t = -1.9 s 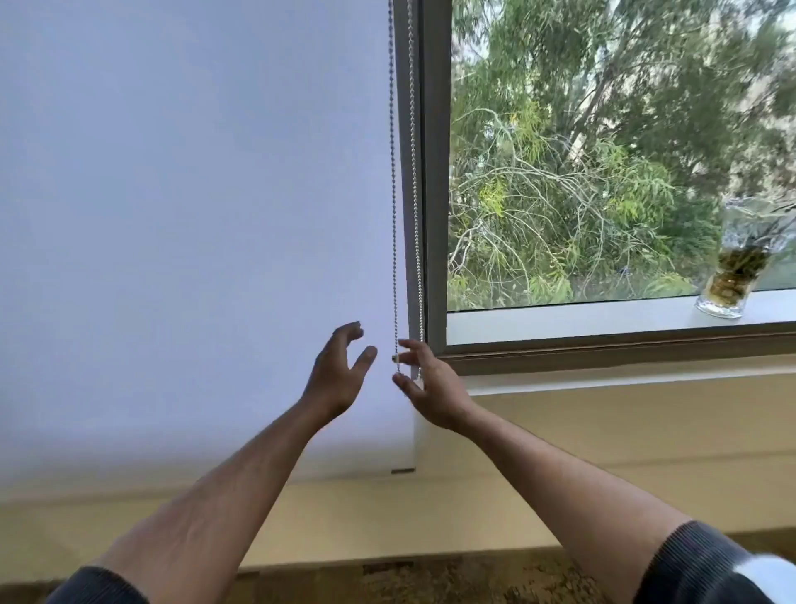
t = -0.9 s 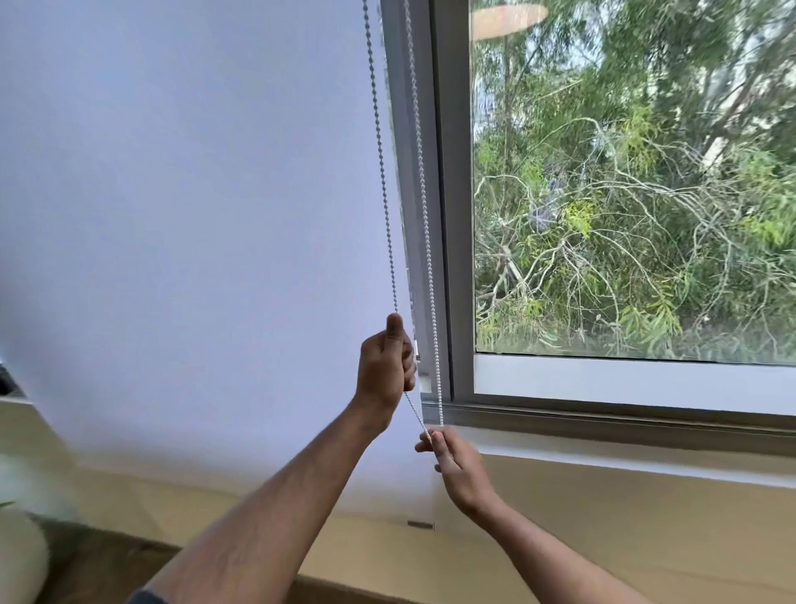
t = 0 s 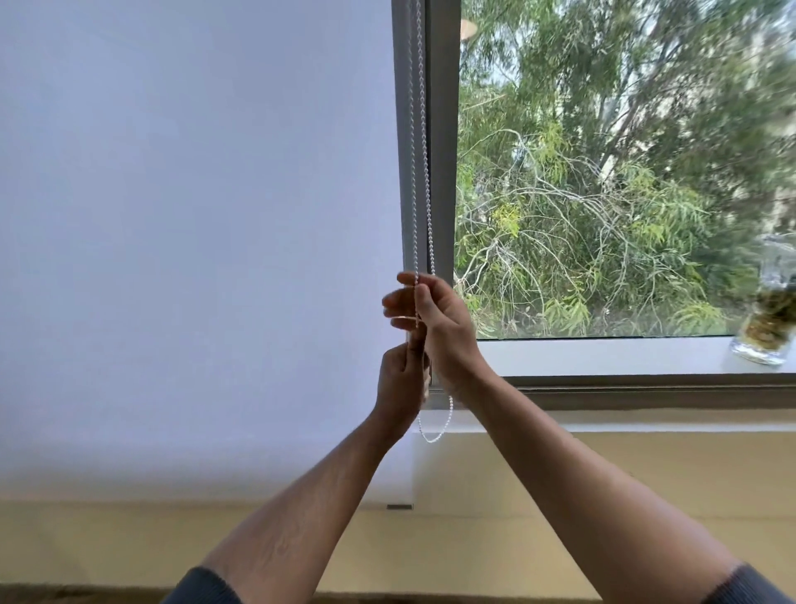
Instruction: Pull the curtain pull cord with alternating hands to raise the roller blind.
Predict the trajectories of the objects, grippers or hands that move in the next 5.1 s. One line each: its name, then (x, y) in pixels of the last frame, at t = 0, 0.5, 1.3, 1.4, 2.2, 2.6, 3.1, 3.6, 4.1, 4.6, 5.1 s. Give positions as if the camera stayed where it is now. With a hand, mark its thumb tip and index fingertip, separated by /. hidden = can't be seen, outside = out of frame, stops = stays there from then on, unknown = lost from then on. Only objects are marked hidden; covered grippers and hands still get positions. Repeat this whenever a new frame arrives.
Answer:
white beaded pull cord: (417, 243) (389, 243) (411, 204) (404, 205) (406, 195) (404, 175) (411, 183) (424, 171) (407, 164) (397, 171) (404, 172)
white roller blind: (201, 255) (188, 249) (178, 226) (175, 219) (171, 206) (169, 193) (170, 182) (167, 167) (156, 153) (156, 136) (136, 109)
left hand: (419, 335)/(431, 372) (403, 385)/(409, 406) (418, 248)/(423, 294) (423, 269)/(426, 312) (415, 321)/(426, 355) (387, 175)/(419, 212) (410, 257)/(416, 307) (412, 264)/(425, 310) (395, 122)/(422, 161) (396, 219)/(418, 263) (401, 274)/(418, 314)
right hand: (418, 289)/(400, 284) (395, 327)/(382, 335) (425, 358)/(412, 363) (426, 370)/(409, 375) (407, 266)/(393, 269) (411, 313)/(397, 318) (434, 297)/(411, 289) (422, 219)/(407, 212) (411, 282)/(395, 277) (422, 253)/(407, 248) (403, 206)/(387, 204)

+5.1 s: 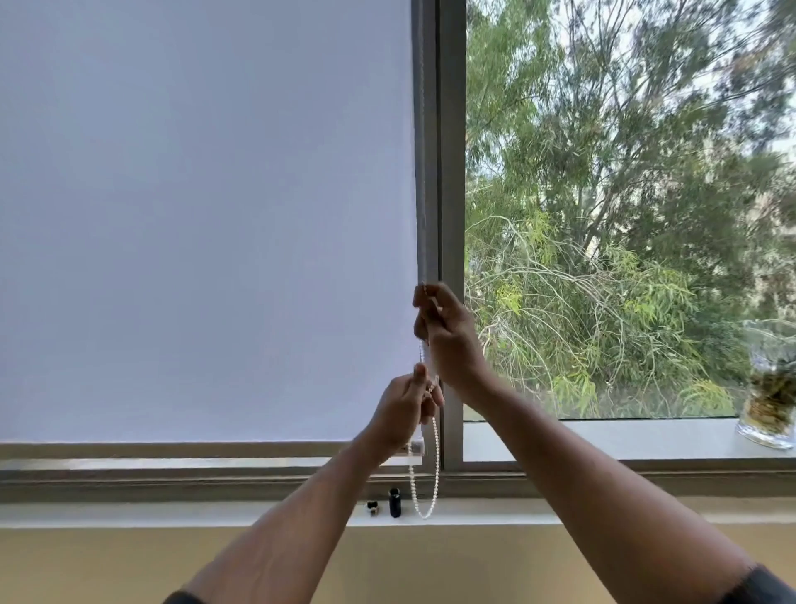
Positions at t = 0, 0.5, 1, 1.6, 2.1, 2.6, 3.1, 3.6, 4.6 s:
white beaded pull cord: (423, 274) (419, 268) (418, 270) (420, 282) (417, 276) (409, 263) (425, 269) (418, 281) (421, 252)
white roller blind: (208, 228) (208, 213) (209, 203) (215, 203) (208, 182) (218, 161) (219, 154) (211, 132) (173, 62)
left hand: (421, 362)/(437, 400) (414, 238)/(435, 265) (417, 290)/(431, 323) (413, 338)/(424, 362) (416, 221)/(434, 246) (408, 295)/(425, 337) (433, 346)/(437, 375) (408, 221)/(436, 238) (423, 276)/(432, 317)
right hand: (425, 305)/(413, 305) (427, 374)/(412, 368) (438, 332)/(429, 320) (420, 264)/(404, 269) (417, 325)/(407, 331) (421, 353)/(407, 331) (425, 284)/(410, 280) (421, 339)/(410, 344) (422, 188)/(399, 163)

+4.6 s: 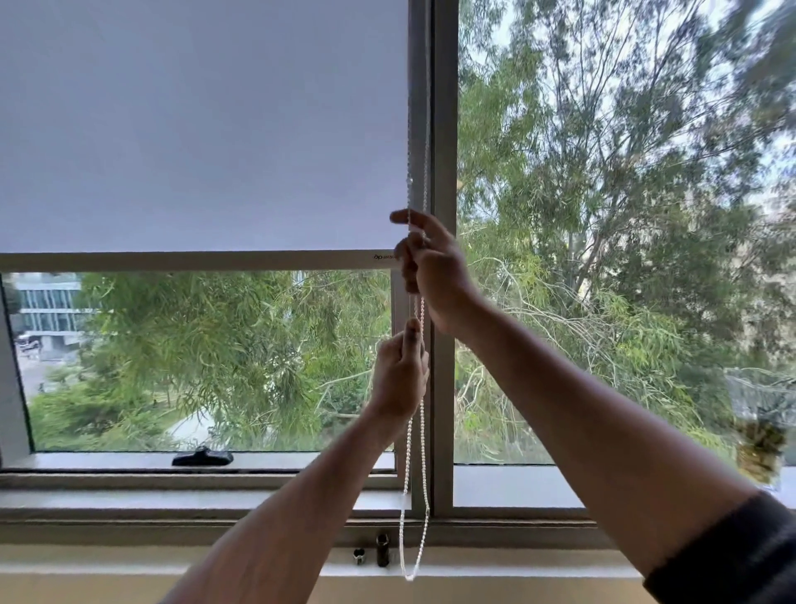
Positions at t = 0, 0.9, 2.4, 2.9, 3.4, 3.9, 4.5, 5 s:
white beaded pull cord: (414, 299) (421, 278) (406, 217) (391, 190) (405, 170) (395, 165) (410, 129) (402, 112)
white roller blind: (204, 135) (168, 52) outside outside outside outside outside outside
left hand: (416, 322)/(423, 360) (412, 201)/(430, 224) (402, 121)/(421, 146) (388, 210)/(414, 234) (392, 211)/(407, 242) (393, 83)/(417, 92) (409, 181)/(426, 203) (372, 119)/(400, 148)
right hand: (416, 242)/(396, 220) (410, 318)/(400, 329) (412, 252)/(402, 260) (411, 210)/(391, 204) (408, 167)/(390, 160) (404, 231)/(391, 240) (423, 140)/(399, 111) (400, 61)/(377, 56)

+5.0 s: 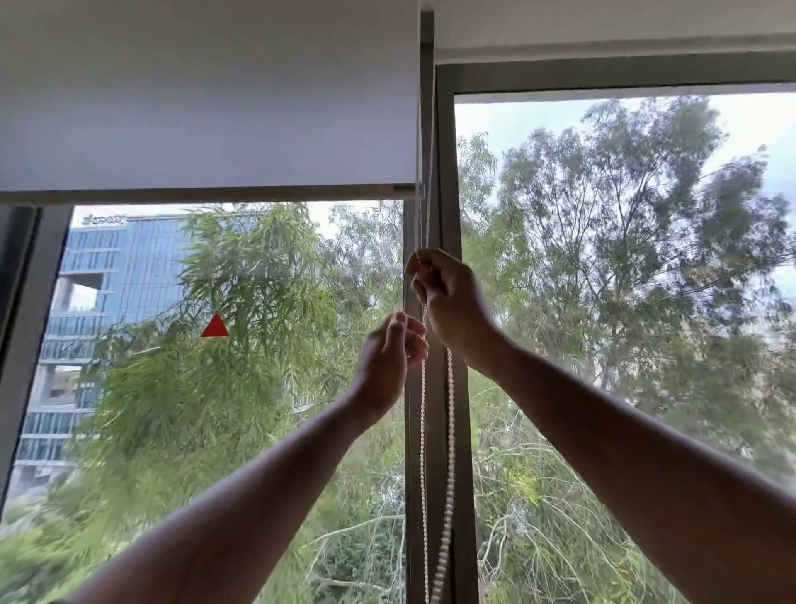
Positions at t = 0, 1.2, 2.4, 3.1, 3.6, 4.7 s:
white beaded pull cord: (424, 311) (434, 286) (437, 269) (423, 266) (424, 249) (407, 359)
white roller blind: (209, 101) (225, 49) (219, 12) outside outside (177, 57)
left hand: (399, 313)/(422, 336) (436, 311)/(448, 331) (434, 245)/(450, 248) (431, 312)/(447, 314) (427, 216)/(447, 209) (392, 386)/(412, 390)
right hand: (422, 274)/(406, 277) (443, 265)/(429, 257) (441, 338)/(426, 344) (425, 240)/(400, 230) (429, 290)/(422, 298) (405, 452)/(391, 467)

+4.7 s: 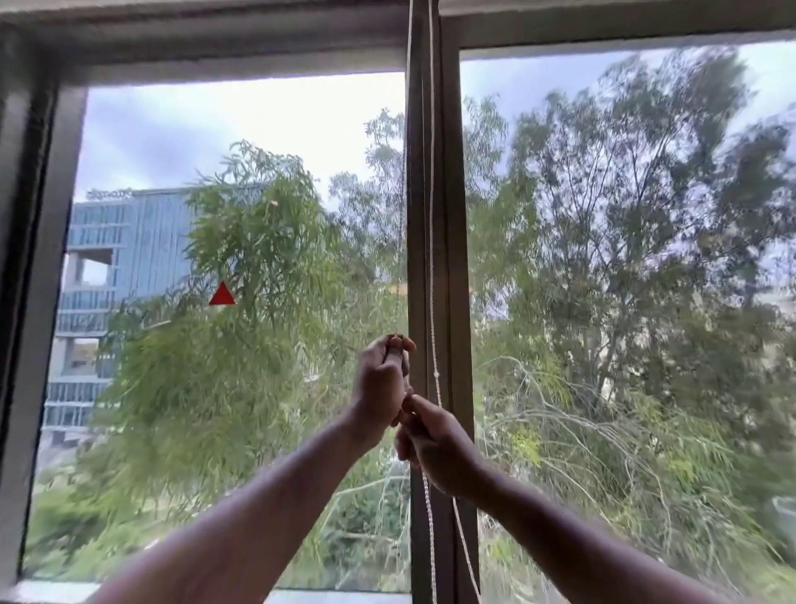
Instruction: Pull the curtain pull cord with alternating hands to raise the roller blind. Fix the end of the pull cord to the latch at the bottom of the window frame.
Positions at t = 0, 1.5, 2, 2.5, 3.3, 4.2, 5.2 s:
white beaded pull cord: (408, 324) (398, 557) (385, 550) (384, 565) (383, 565) (412, 557) (408, 550)
left hand: (393, 350)/(412, 353) outside outside outside outside outside outside
right hand: (406, 413)/(393, 426) outside outside outside outside outside outside

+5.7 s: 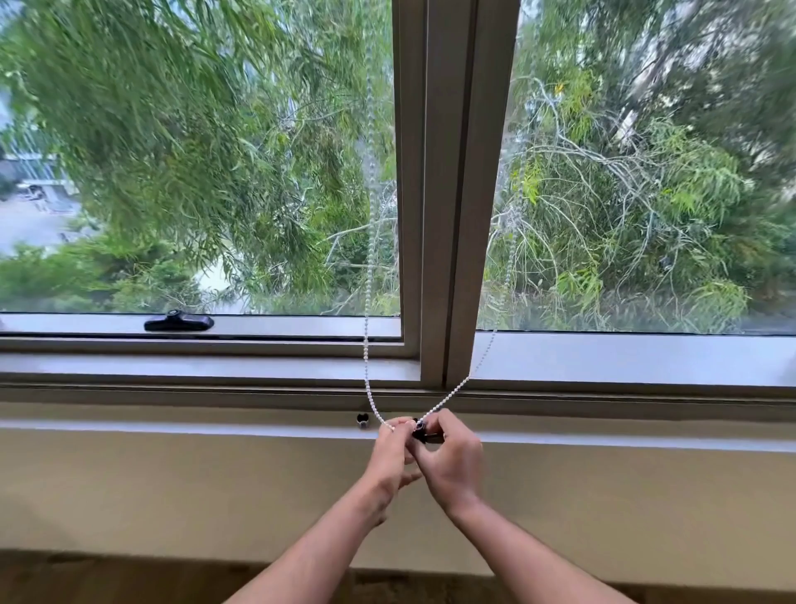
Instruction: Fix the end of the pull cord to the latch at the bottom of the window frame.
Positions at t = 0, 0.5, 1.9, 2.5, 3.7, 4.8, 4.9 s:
white beaded pull cord: (369, 280) (386, 272) (330, 268) (294, 275) (330, 281) (430, 266) (427, 266)
black cylindrical latch body: (427, 435) (402, 433) (399, 421) (330, 413) (333, 420) (362, 426) (362, 429)
left hand: (412, 425)/(420, 428) (399, 414)/(415, 426) (393, 406)/(418, 407) (317, 403)/(345, 406) (322, 408)/(351, 411) (355, 413)/(373, 424) (355, 412)/(375, 424)
right hand: (409, 438)/(424, 437) (415, 409)/(415, 405) (407, 407)/(403, 413) (378, 430)/(369, 421) (371, 432)/(368, 412) (376, 406)/(357, 400) (379, 407)/(357, 403)

